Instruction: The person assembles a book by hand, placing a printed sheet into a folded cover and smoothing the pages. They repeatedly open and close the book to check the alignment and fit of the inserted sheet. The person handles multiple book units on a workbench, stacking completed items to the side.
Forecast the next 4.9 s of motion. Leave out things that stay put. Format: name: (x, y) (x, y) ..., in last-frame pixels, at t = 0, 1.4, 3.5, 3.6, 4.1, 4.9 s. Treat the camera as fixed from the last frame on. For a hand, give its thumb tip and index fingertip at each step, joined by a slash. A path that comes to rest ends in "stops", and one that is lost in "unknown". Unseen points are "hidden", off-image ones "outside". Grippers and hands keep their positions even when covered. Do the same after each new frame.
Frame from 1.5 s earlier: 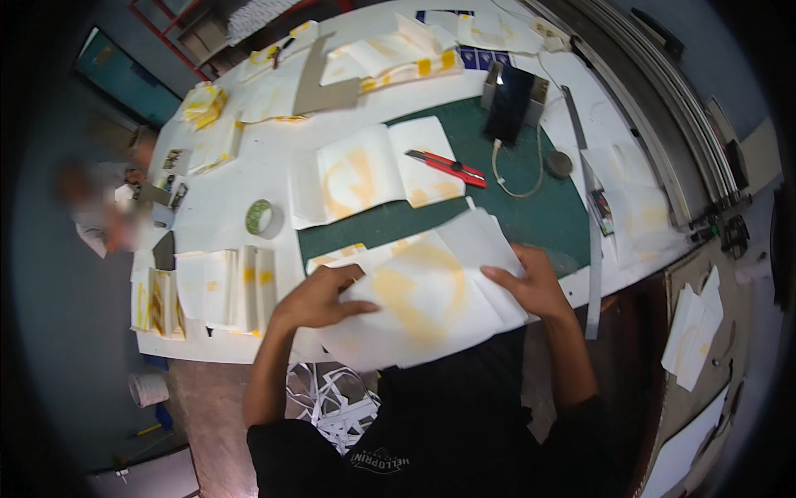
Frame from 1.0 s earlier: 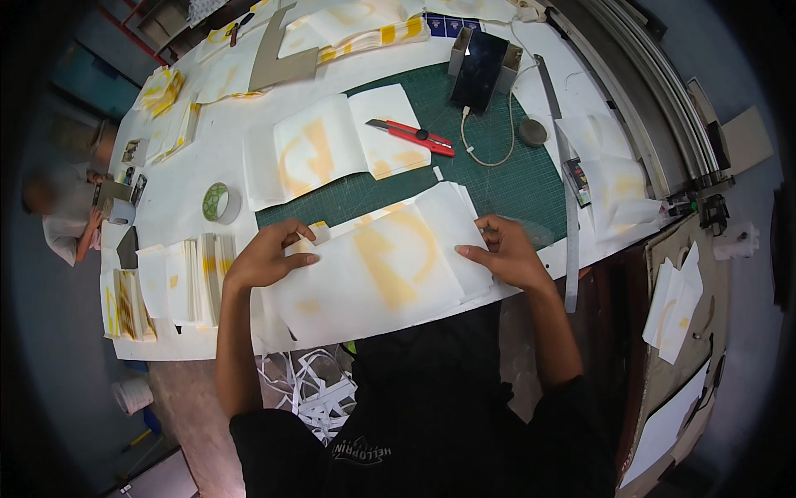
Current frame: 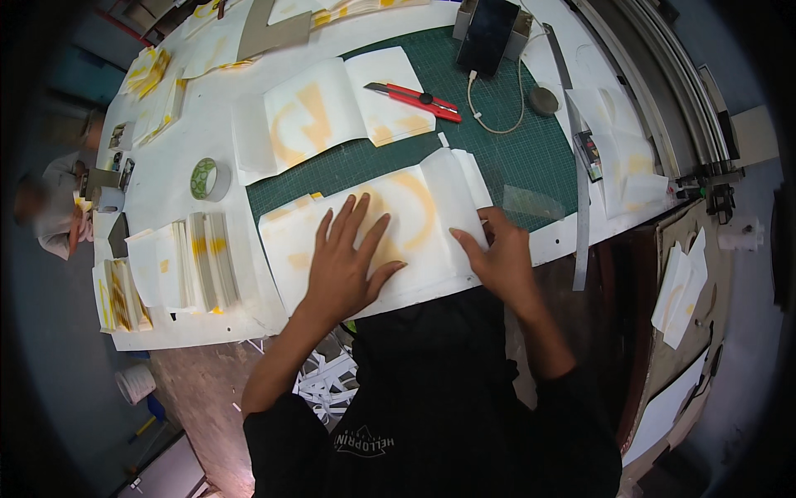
white paper sheet with yellow print: (379, 243) (366, 236) (364, 247) stops
left hand: (392, 260)/(383, 214) (388, 229)/(377, 209) (418, 254)/(411, 210) unknown
right hand: (455, 235)/(472, 223) (402, 284)/(416, 248) (443, 241)/(448, 217) (432, 213)/(440, 184) (429, 202)/(439, 162) (443, 291)/(436, 263)

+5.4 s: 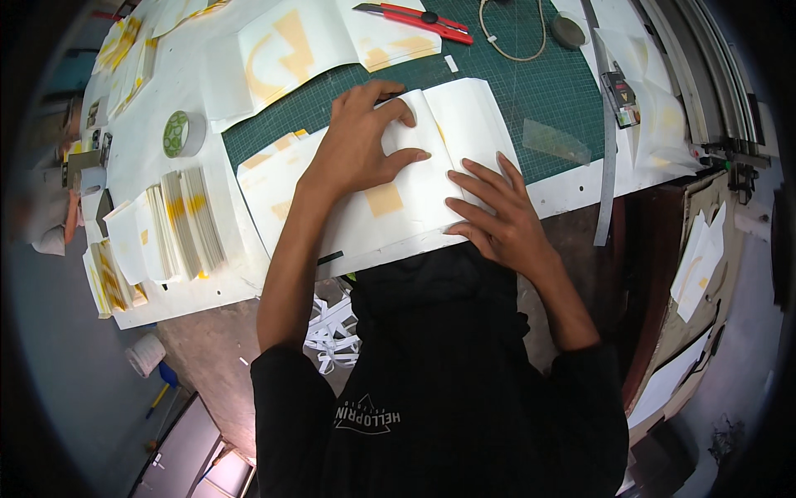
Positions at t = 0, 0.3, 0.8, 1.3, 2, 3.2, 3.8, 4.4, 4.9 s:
white paper sheet with yellow print: (354, 189) (355, 190) (357, 188) (357, 188) (356, 185) (355, 187) (343, 190) (341, 193) (373, 182)
left hand: (417, 152)/(402, 126) (419, 153)/(405, 126) (422, 154)/(433, 113) (441, 166)/(433, 107) (431, 181)/(411, 117) (330, 189)/(304, 154) (253, 232)/(253, 219) stops
right hand: (456, 229)/(453, 206) (455, 228)/(450, 203) (450, 235)/(449, 201) (448, 255)/(457, 208) (436, 138)/(452, 131) (454, 162)/(462, 140) (455, 173)/(462, 156) (450, 191)/(480, 143) (487, 176)/(510, 146)

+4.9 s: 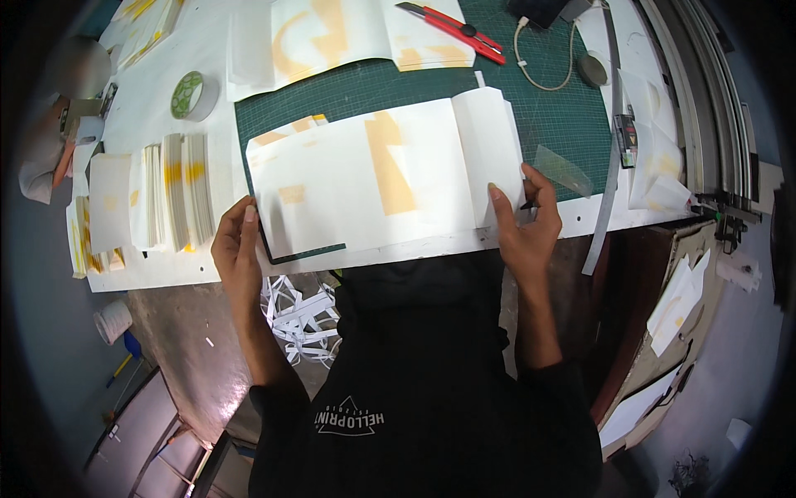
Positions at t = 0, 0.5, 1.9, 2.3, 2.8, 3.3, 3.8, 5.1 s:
white paper sheet with yellow print: (383, 181) (368, 179) (360, 187) (382, 177) (384, 174) (382, 174) (384, 174) (392, 174)
left hand: (249, 208)/(250, 198) (250, 208)/(250, 199) (407, 194)/(409, 155) (406, 186)/(410, 146) unknown
right hand: (493, 193)/(520, 168) (474, 206)/(476, 182) (447, 201)/(453, 180) (449, 202)/(453, 176) (449, 206)/(452, 169) (448, 205)/(450, 169) (447, 205)/(450, 168) (453, 111)/(473, 79)

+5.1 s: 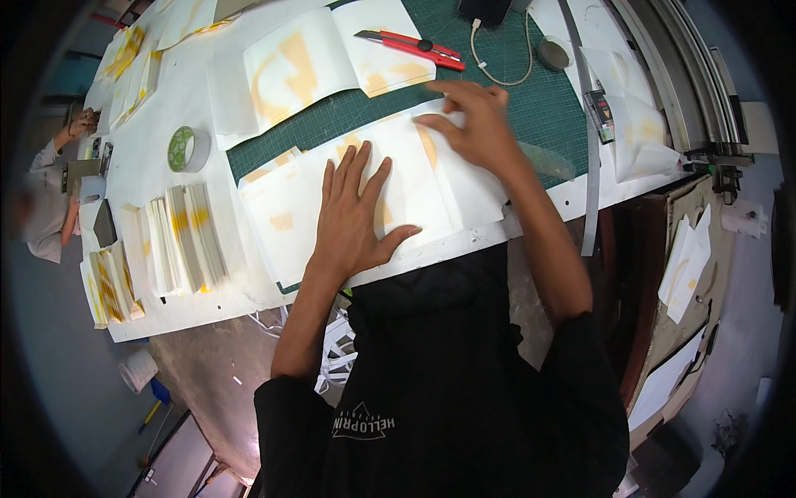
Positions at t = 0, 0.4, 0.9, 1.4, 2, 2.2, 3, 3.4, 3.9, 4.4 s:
white paper sheet with yellow print: (379, 194) (381, 195) (375, 193) (376, 194) (378, 195) (379, 191) (375, 207) (346, 202) (374, 206) (365, 200)
translucent plastic scraper: (550, 161) (540, 161) (438, 212) (395, 89) (491, 231) (543, 160) (535, 171) stops
left hand: (415, 228)/(387, 161) (416, 228)/(388, 162) (417, 230)/(388, 162) (416, 226)/(387, 159) (415, 228)/(385, 161) (414, 226)/(386, 158) (335, 195)/(351, 185) (239, 186)/(240, 181) (266, 241)/(295, 199) (266, 235)/(272, 229)
right hand: (426, 125)/(439, 90) (537, 172)/(556, 158) (458, 221)/(446, 197) (420, 100)/(409, 86) (508, 226)/(501, 219) (543, 171)/(549, 158) (419, 247)/(439, 190) (423, 219)/(417, 205) (457, 193)/(449, 179) (467, 163)/(468, 155)

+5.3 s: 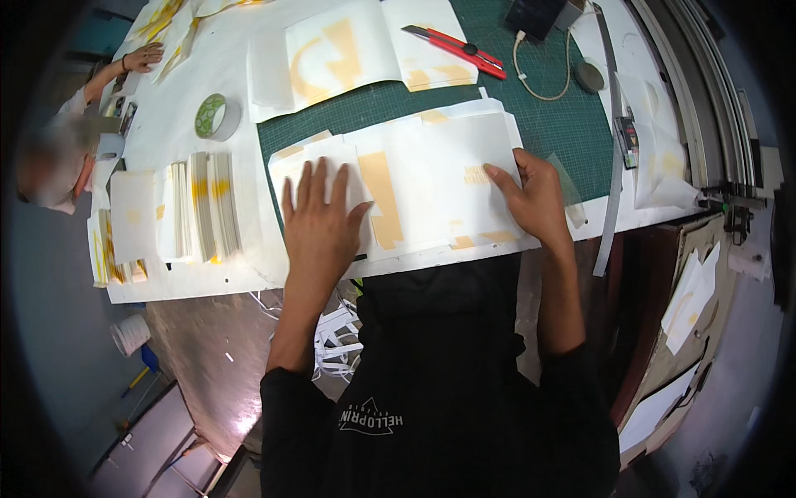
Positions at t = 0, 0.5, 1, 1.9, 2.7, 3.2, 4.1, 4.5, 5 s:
white paper sheet with yellow print: (410, 187) (415, 190) (405, 191) (406, 192) (406, 194) (376, 199) stops
left hand: (360, 204)/(344, 170) (413, 225)/(396, 200) (379, 245)/(348, 227) (371, 210)/(343, 179) (409, 205)/(404, 157) (365, 190)/(360, 153) (374, 208)/(369, 200) (380, 223)/(367, 208) (381, 222)/(367, 208)
right hand: (487, 170)/(502, 177) (490, 168)/(504, 172) (487, 166)/(503, 173) (490, 167)/(503, 172) (498, 200)/(513, 182) (415, 259)/(417, 225) (438, 230)/(432, 197) (434, 237)/(430, 194) (437, 241)/(427, 194)

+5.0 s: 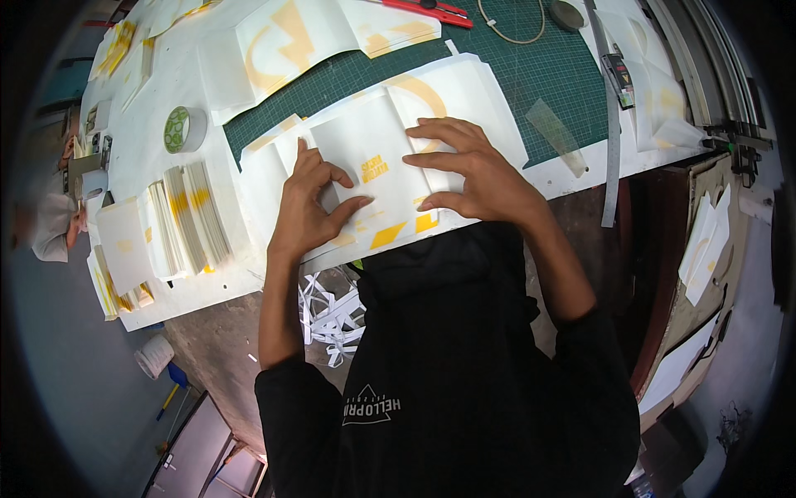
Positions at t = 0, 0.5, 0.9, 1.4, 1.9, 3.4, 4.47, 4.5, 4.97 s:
white paper sheet with yellow print: (353, 182) (354, 182) (349, 181) (349, 181) (348, 181) (351, 180) (348, 176) (347, 177) (368, 154)
translucent plastic scraper: (556, 136) (556, 136) (556, 136) (556, 136) (556, 136) (414, 143) (557, 141) stops
left hand: (365, 199)/(346, 187) (367, 199)/(348, 186) (369, 200)/(350, 184) (376, 222)/(355, 182) (375, 222)/(350, 156) (374, 228)/(364, 149) (359, 201)/(331, 132) (357, 201)/(329, 132) (426, 238)/(378, 170)
right hand: (427, 210)/(408, 162) (431, 207)/(409, 160) (438, 209)/(413, 160) (440, 207)/(417, 159) (441, 209)/(416, 155) (416, 151)/(410, 131) (438, 231)/(432, 204) (434, 231)/(428, 208) (424, 235)/(424, 220)

